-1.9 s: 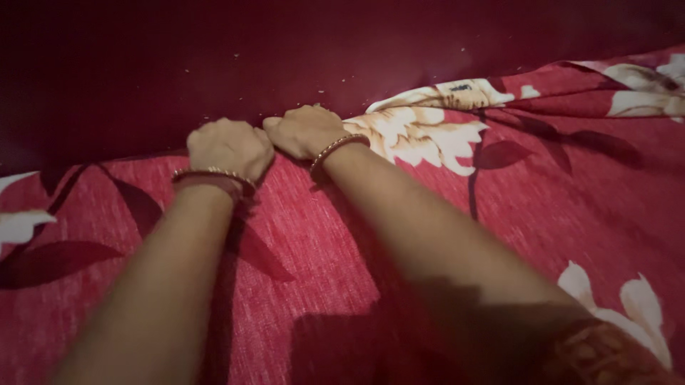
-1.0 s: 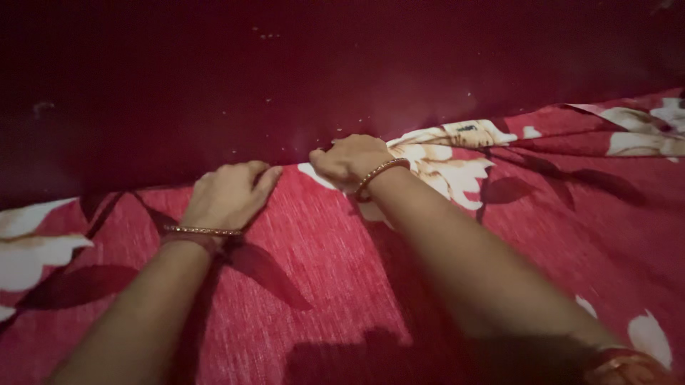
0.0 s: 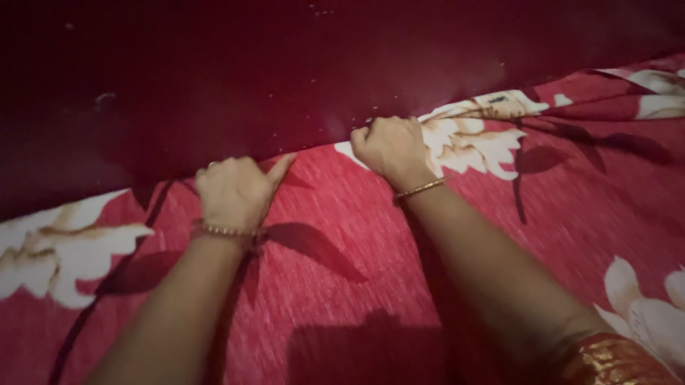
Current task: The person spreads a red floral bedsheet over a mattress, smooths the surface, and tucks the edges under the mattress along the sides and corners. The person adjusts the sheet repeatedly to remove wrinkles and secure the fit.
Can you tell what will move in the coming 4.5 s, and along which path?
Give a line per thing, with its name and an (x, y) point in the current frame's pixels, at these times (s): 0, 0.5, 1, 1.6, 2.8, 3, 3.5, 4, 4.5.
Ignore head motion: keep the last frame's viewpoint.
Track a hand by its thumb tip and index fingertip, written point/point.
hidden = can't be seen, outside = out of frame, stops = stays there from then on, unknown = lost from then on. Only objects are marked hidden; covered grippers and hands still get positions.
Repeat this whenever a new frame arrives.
red floral bedsheet: (359, 251) (386, 246) (415, 247) (503, 230) (555, 260) (563, 269) (591, 246) (606, 225) (623, 224)
left hand: (291, 162)/(246, 185) (308, 142)/(278, 181) (320, 159)/(286, 194) (368, 206)/(340, 176) (379, 249)/(375, 207) (453, 294)/(451, 246) (485, 248)/(467, 206) (498, 228)/(480, 194) (468, 221)/(451, 189)
right hand: (361, 129)/(377, 142) (354, 130)/(373, 145) (346, 141)/(372, 163) (438, 319)/(406, 270) (461, 213)/(462, 171) (457, 218)/(458, 176) (471, 204)/(470, 165) (480, 194)/(472, 157) (648, 341)/(586, 310)

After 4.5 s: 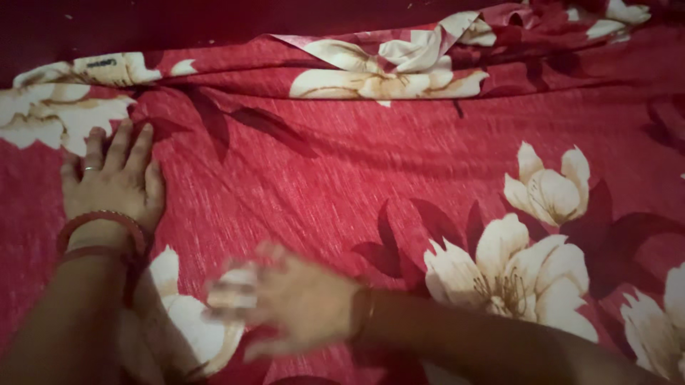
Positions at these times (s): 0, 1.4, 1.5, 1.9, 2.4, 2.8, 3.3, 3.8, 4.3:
red floral bedsheet: (353, 203) (297, 174) (295, 173) (283, 185) (291, 192) (279, 181) (268, 178) (252, 178) (245, 189)
left hand: (152, 170)/(143, 127) (219, 117)/(205, 98) (221, 117)/(204, 95) (216, 102)/(198, 72) (202, 68)/(193, 75) (190, 82)/(186, 75) (194, 47)/(187, 73) (93, 55)/(90, 66) (116, 54)/(113, 85)
right hand: (256, 338)/(226, 294) (251, 38)/(256, 31) (245, 30)/(249, 20) (244, 58)/(245, 41) (222, 58)/(240, 70) (218, 55)/(236, 64) (205, 47)/(229, 74) (197, 50)/(227, 72) (106, 61)/(131, 75)

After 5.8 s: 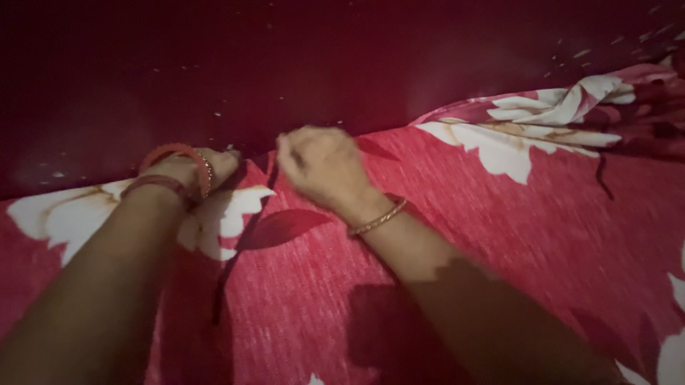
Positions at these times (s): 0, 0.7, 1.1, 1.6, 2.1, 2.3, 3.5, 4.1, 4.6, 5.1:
red floral bedsheet: (353, 262) (314, 258) (311, 269) (314, 269) (312, 268) (303, 273) (473, 247) (503, 242) (516, 240) (517, 260)
left hand: (227, 151)/(215, 173) (239, 138)/(234, 154) (260, 158)/(257, 171) (255, 157)/(257, 169) (225, 164)/(214, 185) (205, 203)/(203, 191) (456, 160)/(447, 139) (457, 155)/(453, 127) (463, 157)/(447, 128) (455, 153)/(431, 169)
right hand: (282, 143)/(291, 155) (258, 131)/(280, 148) (275, 145)/(291, 160) (260, 157)/(278, 169) (237, 156)/(263, 172) (221, 172)/(248, 193) (504, 161)/(501, 148) (504, 116)/(513, 109) (555, 100)/(570, 88) (494, 168)/(478, 158)

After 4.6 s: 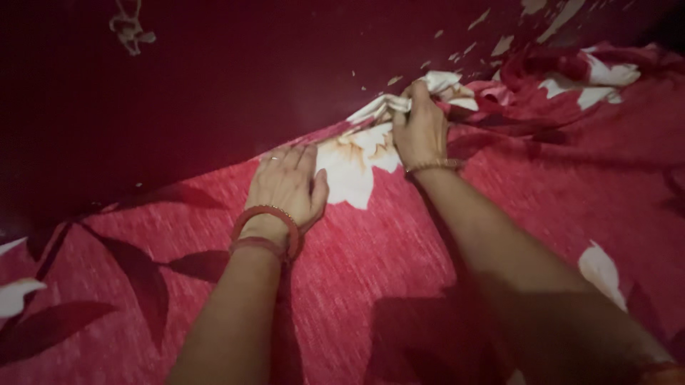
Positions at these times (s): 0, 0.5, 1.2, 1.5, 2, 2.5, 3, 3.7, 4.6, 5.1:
red floral bedsheet: (385, 246) (383, 267) (363, 274) (365, 278) (337, 275) (308, 283) (262, 306) (250, 298) (408, 327) (448, 307)
left hand: (320, 175)/(305, 147) (314, 171)/(303, 188) (270, 187)/(263, 206) (262, 193)/(261, 202) (254, 209)/(262, 194) (250, 199)/(250, 198) (111, 206)/(92, 211) (89, 220)/(69, 276) (378, 298)/(347, 244) (414, 304)/(364, 273)
right hand: (398, 108)/(407, 97) (337, 185)/(327, 175) (278, 179)/(299, 194) (287, 176)/(310, 198) (294, 176)/(318, 185) (288, 175)/(316, 191) (172, 197)/(196, 176) (137, 190)/(198, 209) (479, 326)/(475, 276) (470, 330)/(466, 283)

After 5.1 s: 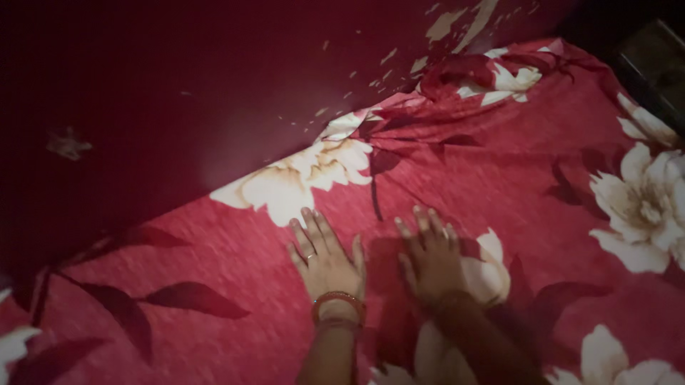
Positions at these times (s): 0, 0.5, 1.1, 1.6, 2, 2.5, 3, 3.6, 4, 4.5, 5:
red floral bedsheet: (385, 241) (438, 237) (450, 222) (451, 211) (454, 199) (454, 182) (450, 185) (449, 183) (431, 188) (453, 190) (442, 193)
left hand: (358, 239)/(316, 213) (384, 231)/(346, 201) (379, 236)/(369, 197) (395, 225)/(379, 191) (441, 193)/(412, 175) (444, 176)/(420, 157) (427, 158)/(408, 143) (432, 155)/(411, 137) (440, 152)/(418, 136) (441, 155)/(419, 130) (449, 157)/(424, 131)
right hand: (402, 259)/(401, 222) (486, 191)/(481, 156) (481, 185)/(476, 152) (482, 185)/(474, 156) (468, 171)/(463, 141) (485, 152)/(474, 124) (472, 79)/(479, 63) (522, 42)/(527, 33) (501, 82)/(500, 65) (515, 113)/(513, 104) (520, 109)/(514, 92)

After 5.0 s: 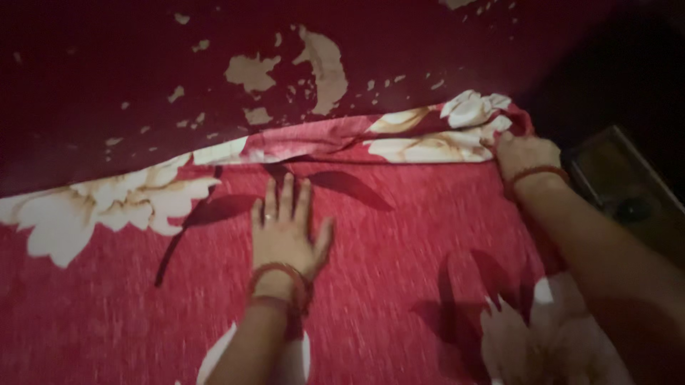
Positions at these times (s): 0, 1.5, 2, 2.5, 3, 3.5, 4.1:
red floral bedsheet: (337, 262) (393, 239) (394, 238) (378, 235) (379, 236) (382, 231) (348, 235)
left hand: (334, 220)/(310, 177) (409, 188)/(384, 154) (400, 170)/(371, 136) (389, 132)/(364, 141) (372, 134)/(353, 143) (363, 141)/(356, 147) (337, 152)/(320, 158)
right hand: (515, 175)/(514, 150) (474, 107)/(474, 88) (493, 110)/(509, 93) (465, 111)/(475, 132) (460, 112)/(466, 126) (413, 128)/(410, 133) (402, 126)/(417, 149)

